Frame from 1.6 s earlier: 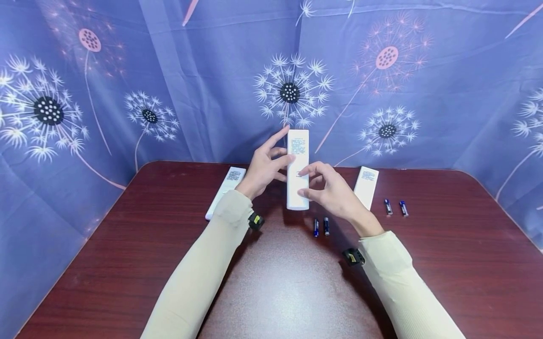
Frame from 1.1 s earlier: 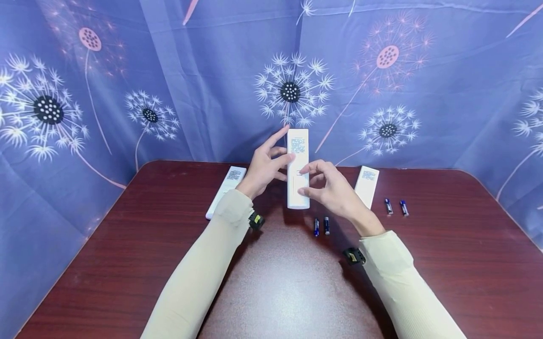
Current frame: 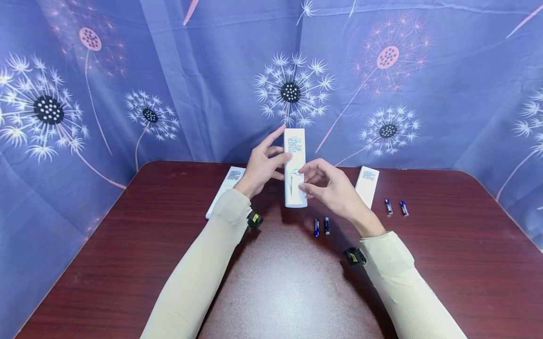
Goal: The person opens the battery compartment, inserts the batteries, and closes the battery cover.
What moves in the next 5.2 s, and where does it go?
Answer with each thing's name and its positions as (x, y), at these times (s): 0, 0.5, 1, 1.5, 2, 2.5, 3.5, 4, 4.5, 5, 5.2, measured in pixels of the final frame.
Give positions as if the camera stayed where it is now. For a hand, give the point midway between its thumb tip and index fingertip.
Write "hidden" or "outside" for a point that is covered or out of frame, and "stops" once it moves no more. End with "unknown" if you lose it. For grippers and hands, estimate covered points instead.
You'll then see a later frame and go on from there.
white battery cover: (299, 186) (300, 185) (315, 188) (326, 201) (336, 218) (341, 230) (347, 236) (348, 238) (349, 243) stops
right hand: (304, 181) (307, 176) (325, 179) (337, 195) (343, 210) (348, 221) (348, 232) (347, 224) (322, 220) (315, 227) (318, 229)

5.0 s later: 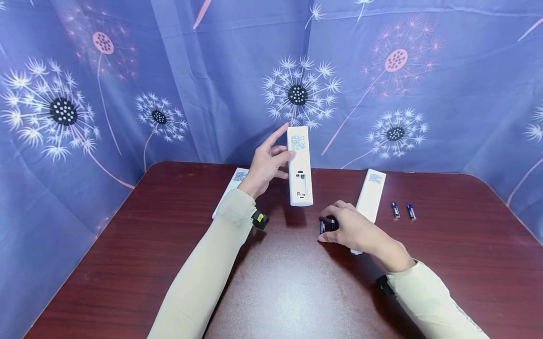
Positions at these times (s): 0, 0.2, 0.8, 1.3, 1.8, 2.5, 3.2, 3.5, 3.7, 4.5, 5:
blue and silver battery: (322, 228) (322, 227) (324, 225) (324, 202) (316, 191) (308, 187) (309, 188) (307, 191) (308, 190) (311, 187) (314, 186)
left hand: (294, 138) (294, 138) (295, 138) (295, 137) (299, 136) (299, 136) (300, 138) (301, 139) stops
right hand: (321, 229) (324, 231) (327, 227) (327, 205) (319, 193) (312, 190) (312, 191) (311, 193) (310, 193) (314, 188) (319, 189)

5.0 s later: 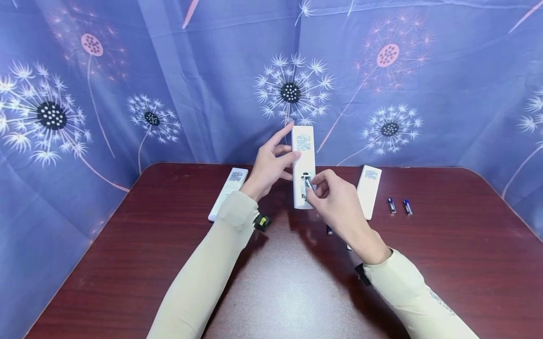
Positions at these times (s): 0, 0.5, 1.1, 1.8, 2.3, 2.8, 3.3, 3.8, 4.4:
right hand: (313, 187) (313, 184) (312, 179) (306, 179) (308, 180) (308, 180) (312, 175) stops

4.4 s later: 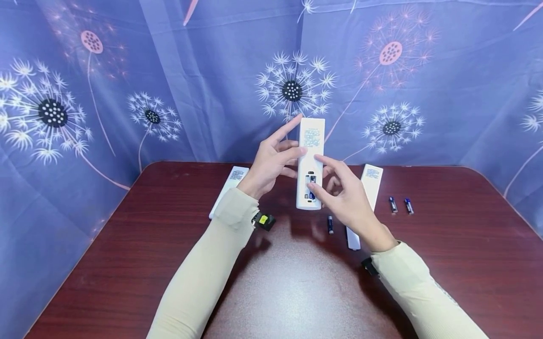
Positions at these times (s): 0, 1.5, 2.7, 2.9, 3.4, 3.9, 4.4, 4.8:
blue and silver battery: (330, 224) (330, 224) (329, 222) (330, 222) (340, 234) (334, 228) (337, 198) (337, 184)
right hand: (315, 171) (328, 187) (330, 223) (330, 225) (332, 224) (335, 226) (338, 193) (340, 181)

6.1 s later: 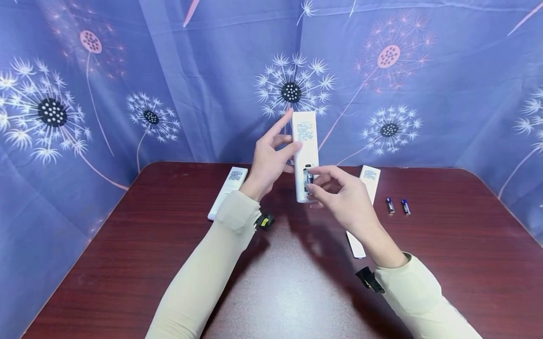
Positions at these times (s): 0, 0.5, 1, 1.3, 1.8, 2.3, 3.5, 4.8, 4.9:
blue and silver battery: (311, 179) hidden hidden hidden hidden hidden (317, 193) (318, 187) (319, 188)
right hand: (312, 180) (313, 180) (314, 180) (313, 180) (312, 181) (313, 180) (321, 173) (322, 168) (324, 166)

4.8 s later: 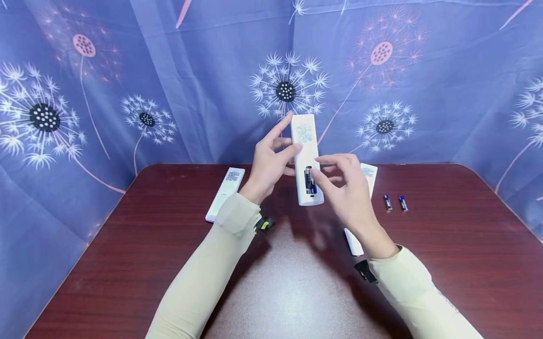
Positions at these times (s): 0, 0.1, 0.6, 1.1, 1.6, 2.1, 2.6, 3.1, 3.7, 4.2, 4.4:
right hand: (316, 167) (318, 164) (320, 164) (319, 163) (321, 161) (322, 160) (321, 160) (323, 160) stops

